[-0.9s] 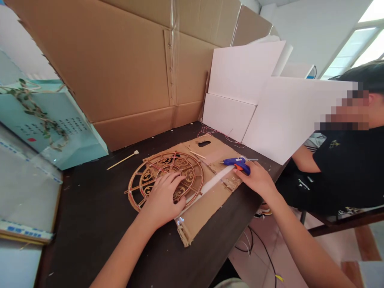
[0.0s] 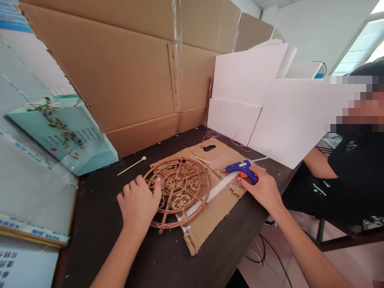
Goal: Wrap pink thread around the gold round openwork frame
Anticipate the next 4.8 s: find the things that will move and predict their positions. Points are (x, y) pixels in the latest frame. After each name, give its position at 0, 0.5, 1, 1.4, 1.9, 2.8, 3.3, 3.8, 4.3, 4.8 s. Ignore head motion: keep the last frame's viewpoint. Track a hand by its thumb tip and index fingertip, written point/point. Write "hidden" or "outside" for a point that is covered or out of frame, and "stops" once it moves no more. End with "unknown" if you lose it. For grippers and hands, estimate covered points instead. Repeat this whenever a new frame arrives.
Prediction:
gold round openwork frame: (176, 189) (187, 188) stops
blue hot glue gun: (242, 169) (245, 170) (234, 183) (244, 179) (242, 180) (231, 188) stops
left hand: (157, 180)/(144, 180) (163, 180)/(155, 175) (198, 198)/(202, 197) (202, 203)/(206, 201) (198, 207)/(207, 197) (199, 210)/(208, 203) stops
right hand: (240, 176)/(246, 170) (242, 180)/(250, 172) (238, 193)/(241, 184) (242, 188)/(251, 181) (241, 190)/(249, 182) (238, 197)/(238, 188) stops

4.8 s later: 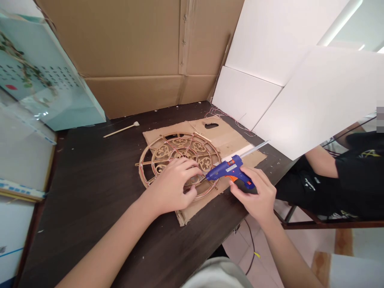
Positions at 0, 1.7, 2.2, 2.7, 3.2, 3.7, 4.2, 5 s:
gold round openwork frame: (180, 163) (167, 139) (172, 159) (167, 163) (160, 168) (161, 167) stops
blue hot glue gun: (231, 170) (254, 152) stops
flat wooden stick: (203, 134) hidden hidden (205, 137) (185, 172) (189, 172) (192, 173) (194, 172)
left hand: (192, 186)/(203, 179) (123, 142)/(126, 141) (138, 144)/(138, 146) unknown
right hand: (234, 178)/(238, 169) (200, 161)/(197, 160) unknown

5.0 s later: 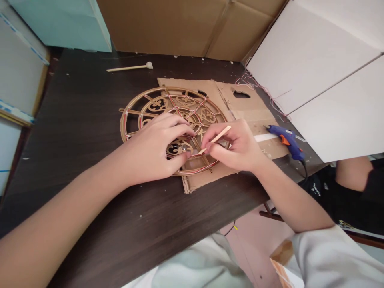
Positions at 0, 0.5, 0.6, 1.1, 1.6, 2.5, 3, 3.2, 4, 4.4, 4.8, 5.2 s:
flat wooden stick: (214, 140) (213, 140) (214, 141) (214, 142) (215, 141) (216, 137) (214, 139) (214, 139) (216, 150) (216, 154) (216, 148) (215, 145)
left hand: (191, 151)/(195, 139) (191, 151)/(195, 139) (190, 151)/(196, 139) (189, 154)/(197, 141) (187, 154)/(197, 141) (187, 155)/(197, 141) (187, 155)/(197, 141) (187, 154)/(197, 141) (191, 151)/(196, 140) (191, 152)/(196, 145) (186, 155)/(191, 163) (177, 157)/(185, 162)
right hand: (209, 147)/(204, 152) (209, 147)/(202, 152) (209, 147)/(202, 153) (208, 148)/(202, 153) (209, 148)/(203, 153) (210, 144)/(206, 149) (208, 144)/(204, 150) (208, 145)/(202, 151) (210, 150)/(205, 160) (210, 154)/(206, 163) (211, 151)/(205, 159) (209, 150)/(203, 156)

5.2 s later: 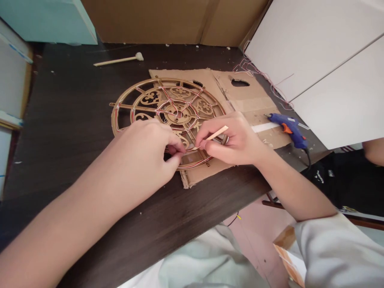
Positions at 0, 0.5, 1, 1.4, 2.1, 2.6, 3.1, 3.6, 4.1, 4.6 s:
left hand: (173, 152)/(183, 157) (176, 152)/(178, 160) (180, 150)/(181, 161) (179, 152)/(184, 160) (177, 153)/(185, 157) (176, 155)/(184, 159) (177, 153)/(185, 158) (176, 154)/(187, 159) (178, 152)/(183, 160) (177, 154)/(179, 164)

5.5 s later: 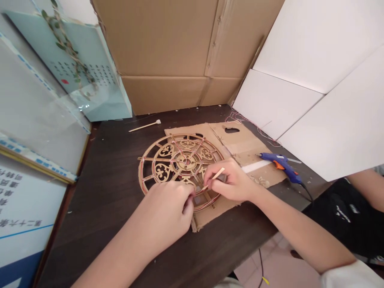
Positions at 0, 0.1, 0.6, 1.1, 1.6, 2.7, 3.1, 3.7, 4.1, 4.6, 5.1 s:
flat wooden stick: (213, 179) (213, 180) (214, 180) (214, 182) (213, 183) (213, 180) (212, 175) (211, 168) (210, 159) (202, 177) (220, 166)
right hand: (210, 183)/(206, 189) (210, 183)/(207, 189) (211, 183)/(208, 189) (212, 186)/(209, 191) (211, 186)/(208, 191) (211, 184)/(209, 190) (208, 177)/(206, 183) (204, 168)/(206, 176) (206, 162)/(206, 172) (207, 181)/(202, 186) (215, 156)/(205, 169)

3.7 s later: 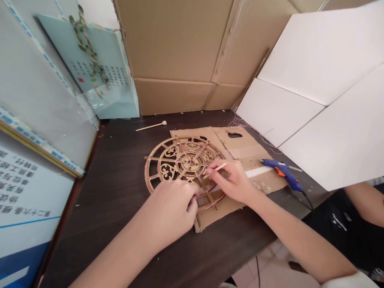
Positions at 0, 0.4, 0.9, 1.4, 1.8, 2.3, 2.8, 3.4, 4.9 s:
flat wooden stick: (215, 170) (215, 162) (207, 178) (225, 168) (214, 180) (212, 183) (214, 173) stops
left hand: (188, 197)/(189, 209) (188, 197)/(190, 209) (188, 197)/(188, 209) (188, 198)/(192, 208) (194, 198)/(192, 209) (197, 199)/(192, 206) (197, 201)/(194, 208) (196, 202)/(189, 212) (198, 214)/(193, 208)
right hand: (209, 170)/(210, 178) (211, 164)/(211, 174) (211, 182)/(206, 187) (221, 158)/(210, 171) (206, 175)/(207, 190) (206, 180)/(203, 193) (208, 168)/(206, 181) (204, 168)/(209, 179) (203, 171)/(208, 180)

